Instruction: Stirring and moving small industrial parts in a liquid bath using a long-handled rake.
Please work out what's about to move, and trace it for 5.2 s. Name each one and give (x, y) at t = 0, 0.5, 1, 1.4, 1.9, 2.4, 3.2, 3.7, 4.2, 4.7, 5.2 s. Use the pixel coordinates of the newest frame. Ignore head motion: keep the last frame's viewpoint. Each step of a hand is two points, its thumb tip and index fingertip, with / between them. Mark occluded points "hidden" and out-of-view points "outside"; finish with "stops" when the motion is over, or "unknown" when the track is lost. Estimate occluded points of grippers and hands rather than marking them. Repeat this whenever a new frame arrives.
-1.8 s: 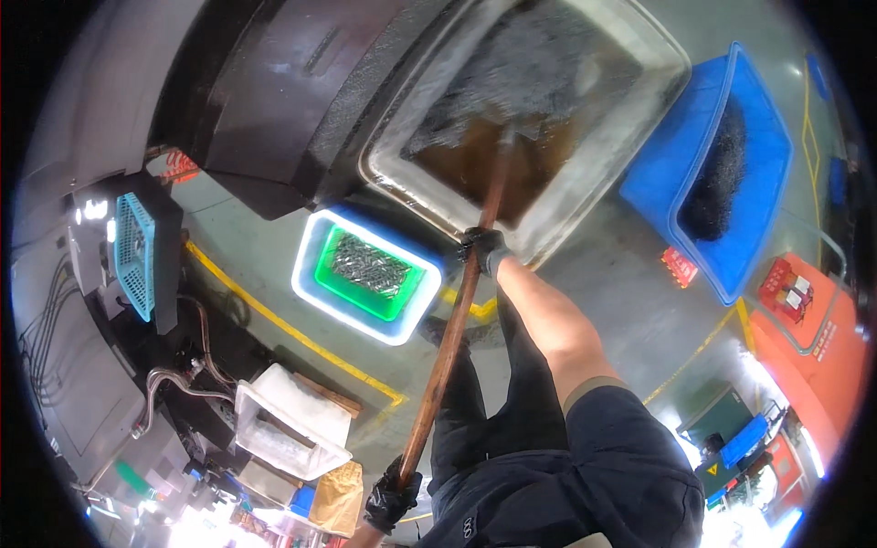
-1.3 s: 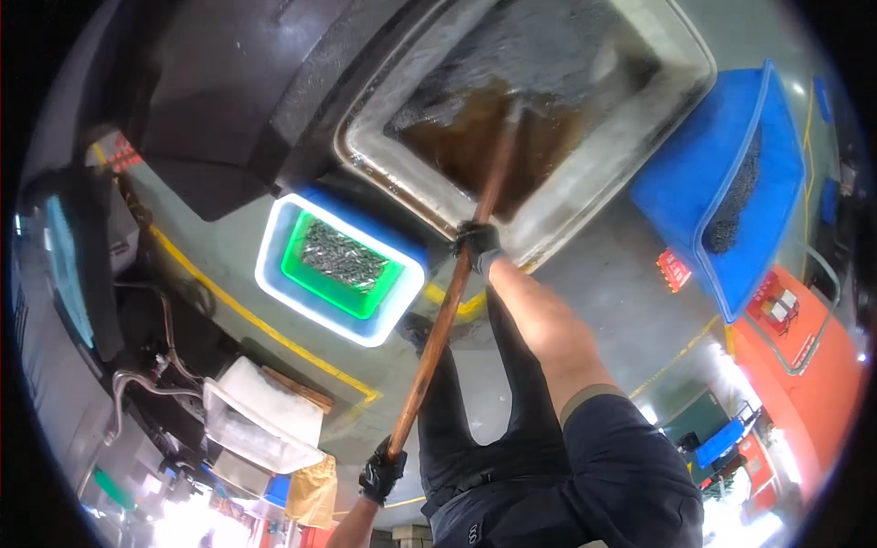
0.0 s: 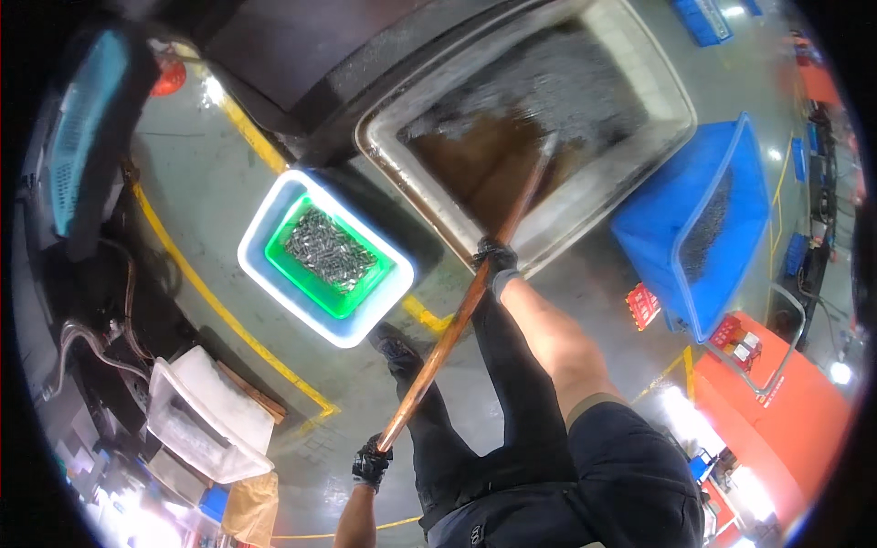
long wooden-handled shovel: (476, 290) (481, 312) (468, 367) (470, 378) (486, 372) (495, 364) (562, 377) (606, 388) (551, 390) (380, 430) (489, 516)
heap of dark metal shavings: (562, 93) (626, 70) (692, 105) (684, 113) (698, 104) (694, 103) (782, 200) (556, 76) stops
left hand: (384, 449)/(385, 440) (373, 479)/(369, 468) (350, 520)/(340, 507) (361, 534)/(351, 523) (372, 537)/(363, 525) (382, 540)/(371, 528) (362, 546)/(354, 532) (335, 547)/(326, 535) outside/(315, 539) unknown
right hand: (484, 241)/(485, 238) (494, 256)/(493, 252) (484, 296)/(480, 294) (480, 305)/(475, 303) (492, 288)/(490, 290) (501, 278)/(499, 278) (585, 298)/(579, 297) (647, 310)/(632, 322) (576, 292)/(572, 290) (399, 244)/(381, 249) (390, 220)/(359, 218)

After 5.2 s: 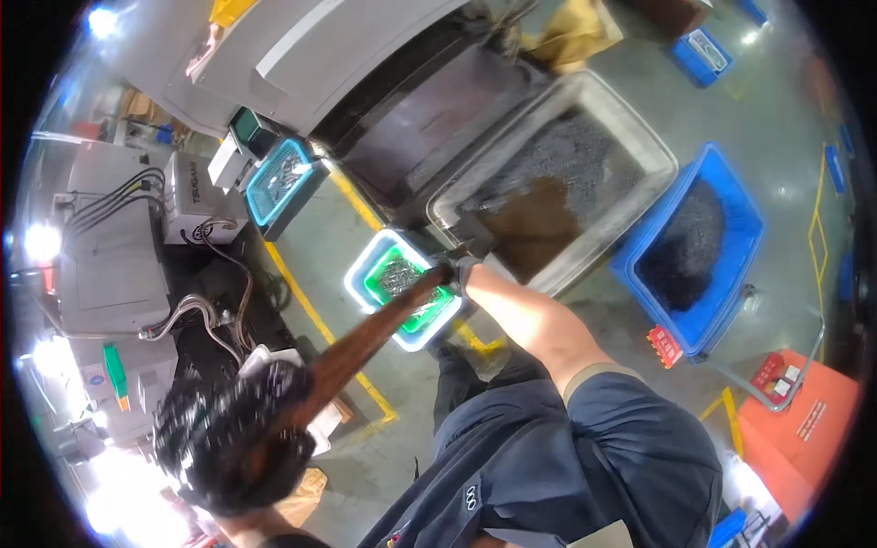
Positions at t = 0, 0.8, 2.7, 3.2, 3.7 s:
long wooden-handled shovel: (419, 292) (515, 143) (632, 112) (694, 147) (692, 175)
heap of dark metal shavings: (573, 155) (573, 155) (546, 106) (558, 117) (583, 112)
left hand: (249, 420)/(226, 387) (524, 178)/(518, 153) (647, 141)/(646, 133) (678, 167)/(680, 150) (677, 189)/(681, 184)
right hand: (430, 242)/(418, 242) (574, 6)/outside unknown

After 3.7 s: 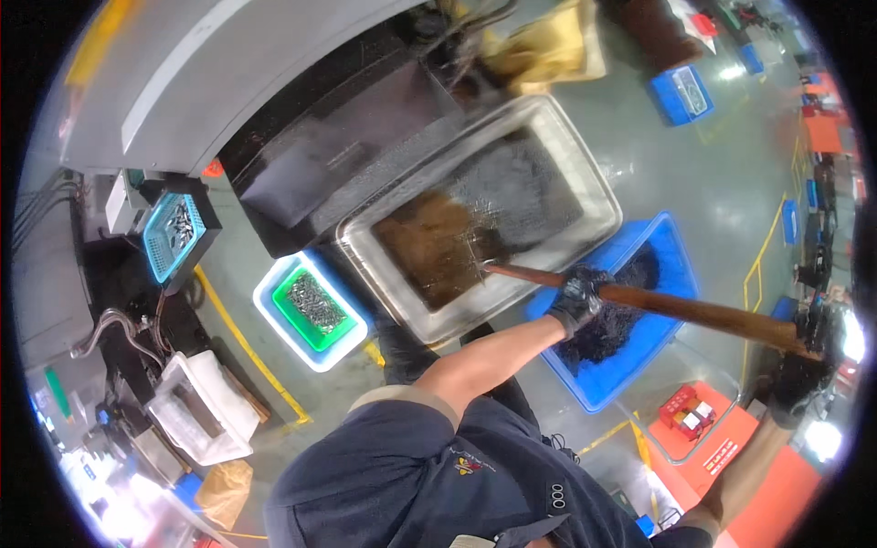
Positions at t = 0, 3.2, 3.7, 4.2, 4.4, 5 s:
long wooden-handled shovel: (623, 295) (634, 238) (571, 233) (413, 239) (262, 316) (334, 359)
heap of dark metal shavings: (514, 189) (519, 178) (497, 175) (500, 184) stops
left hand: (603, 292)/(609, 285) (603, 229)/(606, 222) (538, 236)/(538, 223) (445, 226)/(436, 192) (308, 282)/(304, 265) (252, 469)/(249, 446)

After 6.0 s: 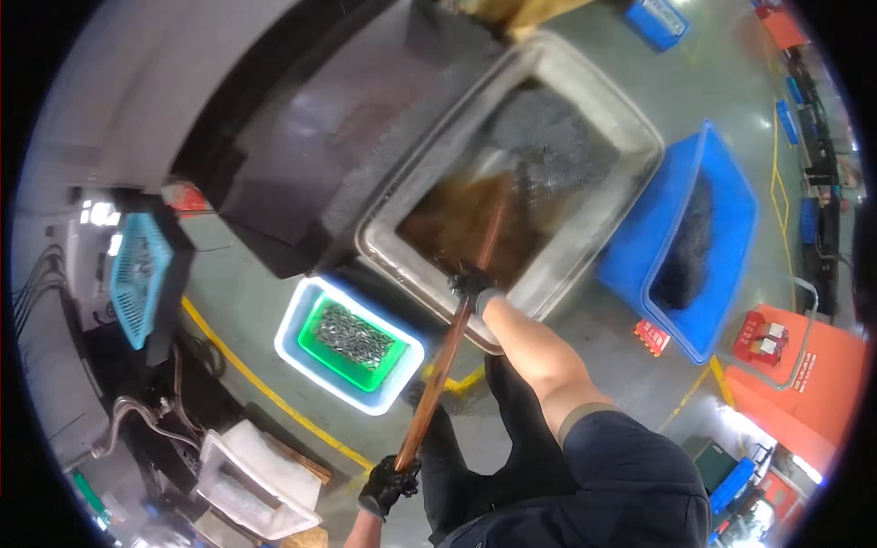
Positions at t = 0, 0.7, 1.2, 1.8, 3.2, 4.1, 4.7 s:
long wooden-handled shovel: (460, 318) (489, 323) (480, 369) (564, 426) (449, 376) (501, 283) (497, 321)
heap of dark metal shavings: (545, 134) (558, 125) (596, 127) (745, 228) (619, 161) (591, 144) (586, 152)
left hand: (420, 465)/(422, 463) (424, 489)/(416, 490) (371, 527)/(368, 525) (357, 544)/(356, 536) (286, 537)/(296, 533) (407, 424)/(396, 415) (408, 462)/(398, 450)
right hand: (472, 256)/(465, 259) (490, 277)/(487, 277) (490, 328)/(488, 323) (594, 353)/(597, 353) (451, 314)/(448, 324) (516, 238)/(515, 241) (511, 279)/(507, 276)

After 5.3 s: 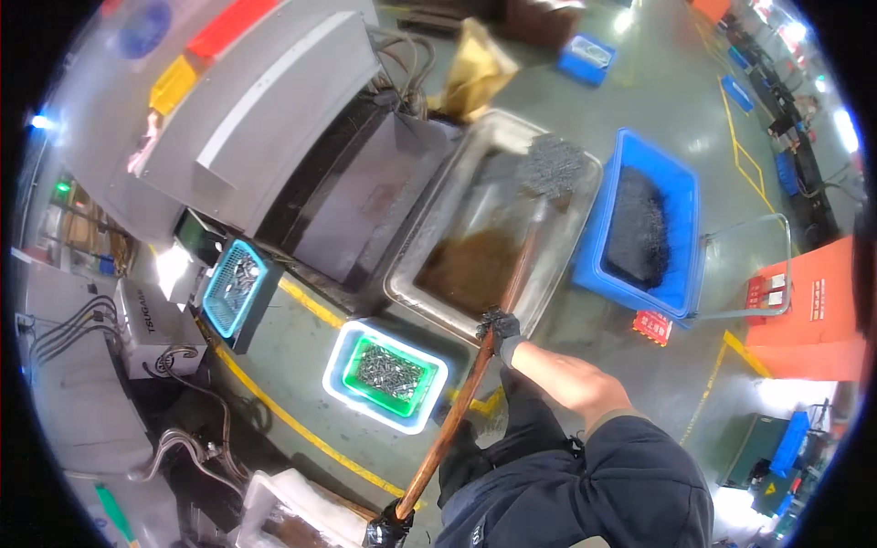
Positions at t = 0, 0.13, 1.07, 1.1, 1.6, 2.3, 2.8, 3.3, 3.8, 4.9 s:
long wooden-handled shovel: (485, 351) (485, 353) (480, 347) (479, 348) (473, 355) (475, 356) (479, 354) (502, 345) (525, 341) (472, 342)
heap of dark metal shavings: (554, 164) (559, 156) (555, 140) (554, 140) (546, 150) (553, 152) (563, 150) (612, 154) (529, 179) (529, 179)
left hand: (413, 509)/(404, 497) (412, 514)/(403, 503) (402, 505)/(394, 496) (402, 505)/(393, 496) (398, 513)/(390, 504) (398, 514)/(389, 505) (398, 513)/(388, 502) (395, 509)/(383, 496) (364, 470)/(361, 445) (415, 490)/(407, 481)
right hand: (494, 309)/(488, 312) (492, 307)/(490, 308) (490, 300)/(481, 302) (488, 301)/(480, 303) (482, 308)/(478, 312) (484, 310)/(481, 313) (491, 305)/(484, 308) (519, 291)/(513, 296) (574, 286)/(546, 285) (464, 324)/(465, 327)

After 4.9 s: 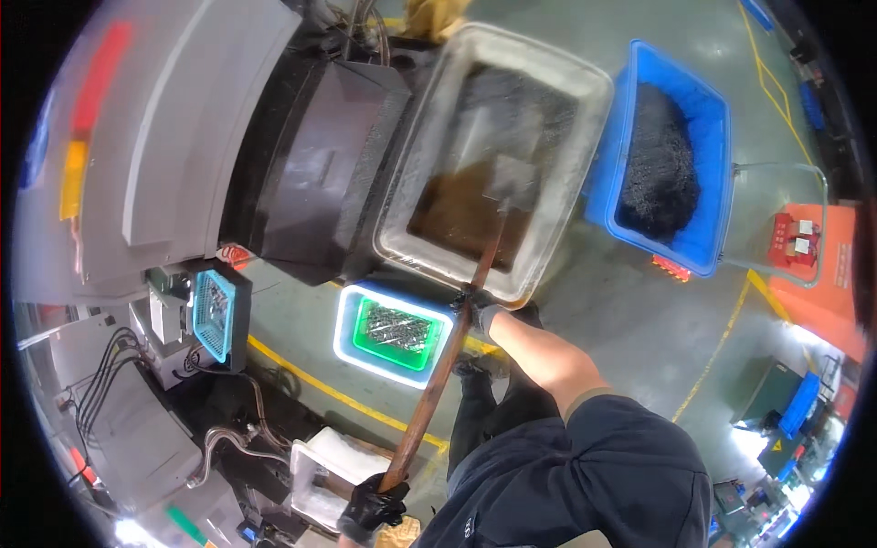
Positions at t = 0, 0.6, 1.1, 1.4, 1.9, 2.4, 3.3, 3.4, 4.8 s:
long wooden-handled shovel: (463, 321) (482, 283) (515, 249) (507, 267) (479, 311) (463, 243) (481, 268) (482, 272) (567, 345)
heap of dark metal shavings: (518, 103) (518, 103) (525, 98) (515, 97) (506, 104) (497, 87) (503, 79) (504, 78) (689, 192)
left hand: (409, 494)/(404, 481) (419, 453)/(414, 439) (475, 402)/(471, 398) (473, 410)/(469, 402) (447, 463)/(446, 461) (430, 395)/(431, 387) (457, 408)/(454, 404) (456, 411)/(452, 406) (399, 446)/(418, 442)
right hand: (460, 286)/(461, 290) (482, 242)/(478, 244) (509, 210)/(506, 211) (516, 223)/(513, 227) (481, 281)/(474, 286) (461, 205)/(460, 209) (480, 230)/(478, 230) (479, 232)/(477, 232) (586, 296)/(591, 300)

